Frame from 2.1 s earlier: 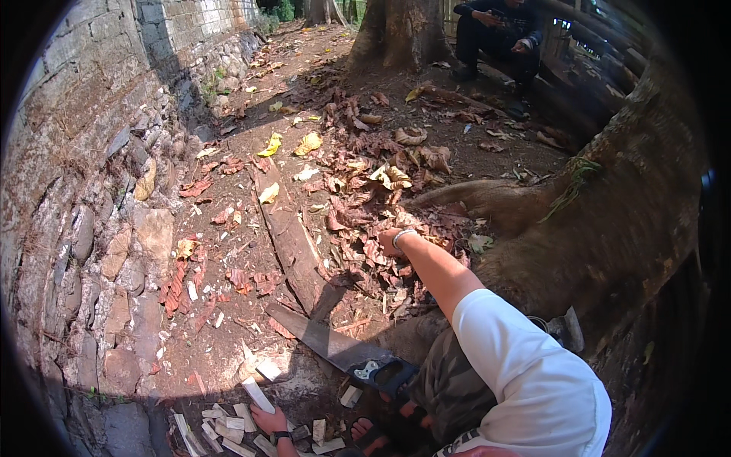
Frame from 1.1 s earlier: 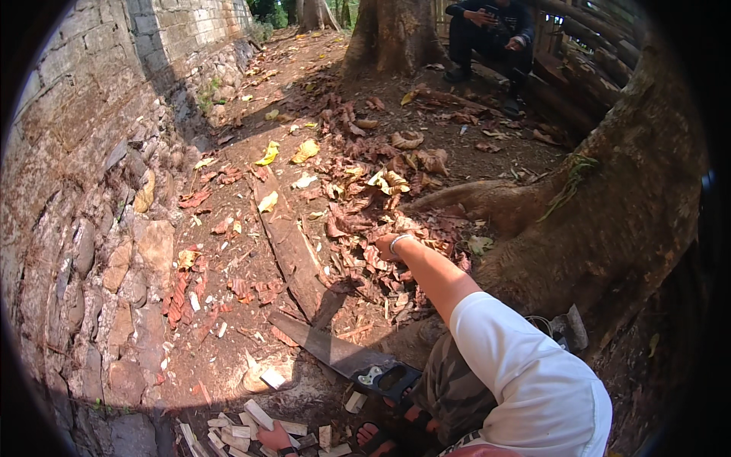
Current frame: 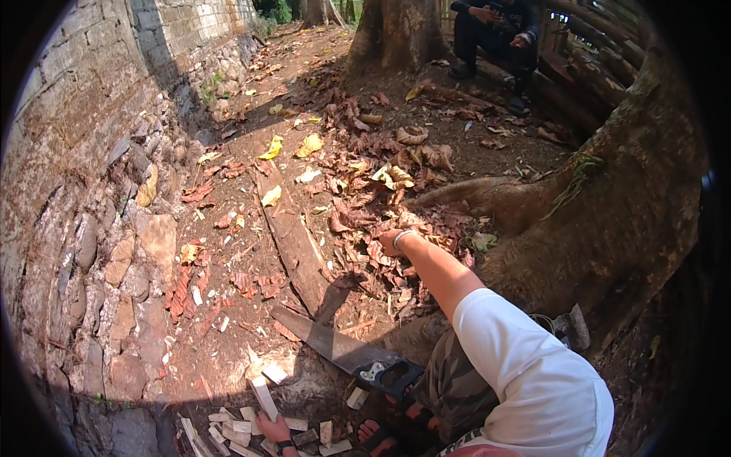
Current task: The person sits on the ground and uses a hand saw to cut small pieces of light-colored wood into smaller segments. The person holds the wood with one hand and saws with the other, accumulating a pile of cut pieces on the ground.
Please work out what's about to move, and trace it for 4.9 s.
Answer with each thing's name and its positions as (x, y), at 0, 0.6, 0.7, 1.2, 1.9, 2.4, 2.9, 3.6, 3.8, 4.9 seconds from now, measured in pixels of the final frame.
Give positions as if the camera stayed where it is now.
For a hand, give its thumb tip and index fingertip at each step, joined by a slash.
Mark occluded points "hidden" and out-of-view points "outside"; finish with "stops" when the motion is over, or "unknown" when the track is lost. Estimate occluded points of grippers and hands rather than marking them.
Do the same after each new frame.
long pale wood slat: (265, 399) (265, 396) (264, 396) (260, 405) (247, 404) (249, 407) (249, 407) (258, 389) (256, 398) (259, 397)
short pale wood block: (274, 372) (274, 372) (274, 372) (274, 372) (274, 372) (277, 363) (261, 405) hidden hidden (270, 411)
left hand: (281, 416)/(262, 411) (285, 412)/(267, 409) (285, 410)/(265, 408) (290, 413)/(274, 412) (294, 385)/(272, 380) (292, 369)/(282, 355) (283, 399)/(260, 396) (285, 395)/(266, 395) (285, 402)/(269, 404) (288, 399)/(271, 400)
right hand: (389, 253)/(395, 250) (391, 250)/(390, 241) (399, 246)/(396, 238) (412, 230)/(406, 223) (427, 222)/(423, 216) (418, 227)/(411, 222) (425, 220)/(420, 216) (421, 221)/(413, 215) (401, 298)/(393, 292) (423, 379)/(406, 369)

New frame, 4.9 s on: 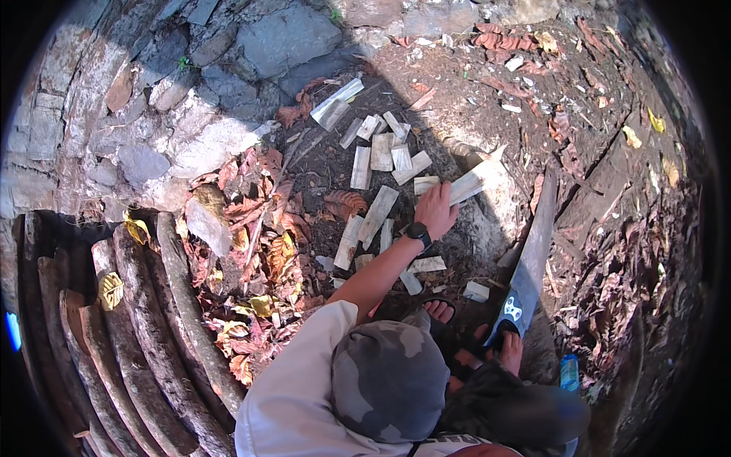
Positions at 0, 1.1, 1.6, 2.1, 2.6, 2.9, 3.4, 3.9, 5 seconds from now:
hand saw with dark handle: (531, 263) (543, 247) (483, 230) (483, 208) (482, 213) (480, 216) (480, 216) (482, 218) (490, 221)
right hand: (490, 351)/(504, 333) (518, 352)/(528, 349) (489, 328)/(496, 324) (497, 333)/(502, 323) (497, 332)/(501, 323) (497, 336)/(501, 329) (493, 334)/(499, 330) (490, 329)/(494, 323) (491, 334)/(497, 330)

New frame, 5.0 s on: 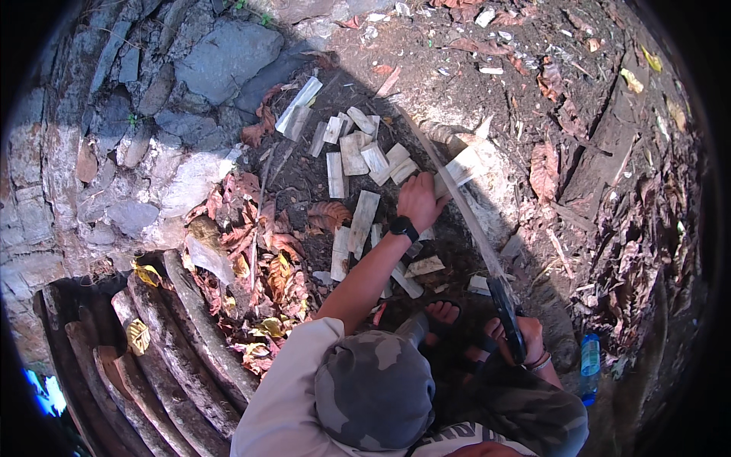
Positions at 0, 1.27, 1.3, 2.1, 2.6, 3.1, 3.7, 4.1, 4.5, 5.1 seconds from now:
hand saw with dark handle: (475, 232) (474, 238) (471, 230) (468, 224) (461, 208) (456, 209) (469, 229) (466, 223) (460, 210) (467, 222)
right hand: (498, 335)/(504, 331) (500, 345)/(508, 340) (497, 339)/(505, 333) (496, 338)/(503, 332) (490, 317)/(497, 309) (479, 313)/(492, 308) (490, 338)/(500, 331) (490, 331)/(495, 322) (485, 317)/(492, 312) (489, 329)/(495, 320)

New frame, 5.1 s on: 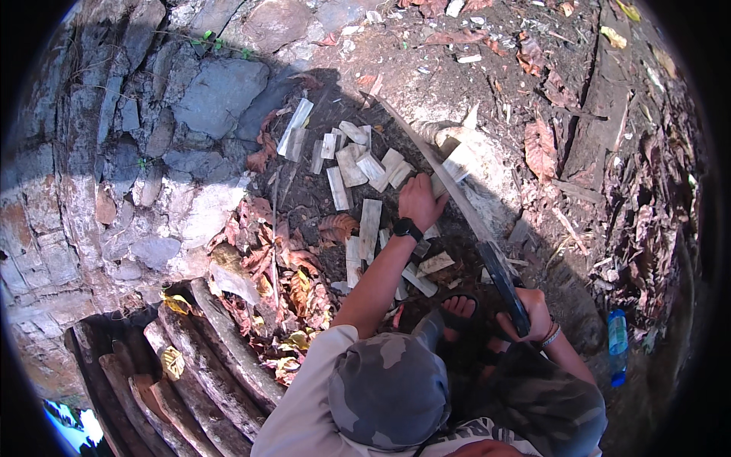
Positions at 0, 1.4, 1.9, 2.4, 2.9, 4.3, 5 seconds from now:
hand saw with dark handle: (468, 214) (477, 222) (480, 223) (477, 221) (470, 214) (481, 234) (460, 205)
right hand: (503, 319)/(508, 309) (506, 323)/(512, 316) (510, 325)/(519, 323) (504, 322)/(512, 318) (501, 316)/(508, 311) (512, 339)/(517, 329) (496, 314)/(500, 303)

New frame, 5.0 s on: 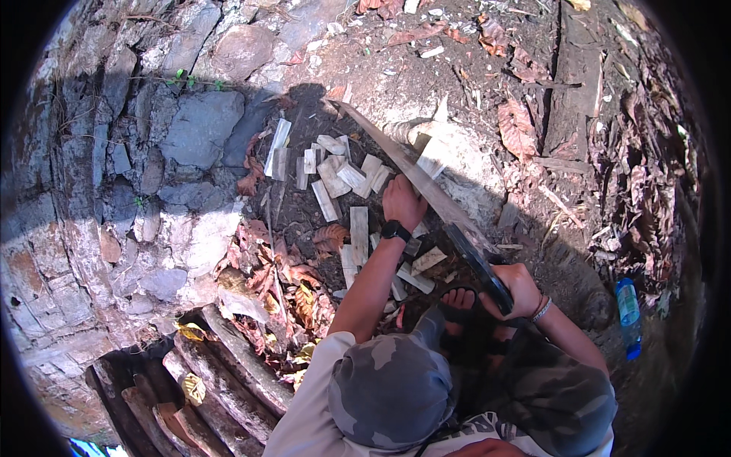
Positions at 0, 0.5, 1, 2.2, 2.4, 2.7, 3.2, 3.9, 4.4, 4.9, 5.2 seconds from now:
hand saw with dark handle: (436, 200) (441, 205) (455, 213) (439, 202) (468, 227) (439, 199) (438, 197) (467, 226) (463, 223) (456, 216) (439, 203)
right hand: (490, 302)/(493, 290) (494, 307)/(499, 296) (500, 309)/(501, 298) (492, 301)/(500, 292) (509, 329)/(510, 315) (490, 300)/(496, 291) (492, 294)/(498, 286) (510, 321)/(514, 312) (509, 319)/(514, 310) (503, 317)/(508, 306) (490, 303)/(495, 292)

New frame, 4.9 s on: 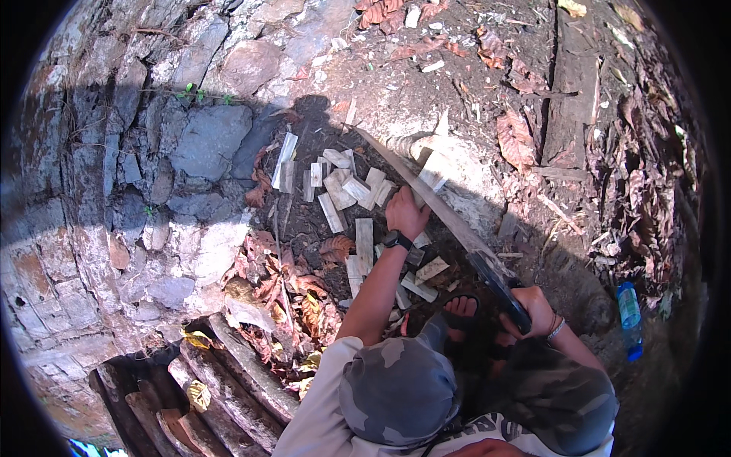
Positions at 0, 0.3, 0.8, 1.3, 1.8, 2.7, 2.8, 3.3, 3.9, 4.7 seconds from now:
hand saw with dark handle: (457, 226) (440, 214) (452, 228) (463, 236) (473, 246) (436, 210) (448, 215) (447, 218) (436, 205) (471, 243)
right hand: (503, 322)/(508, 312) (490, 309)/(495, 299) (499, 318)/(504, 308) (509, 327)/(509, 316) (510, 336)/(516, 329) (490, 296)/(498, 289) (494, 305)/(501, 298) (494, 315)/(496, 302) (489, 299)/(492, 288) (514, 328)/(518, 320)

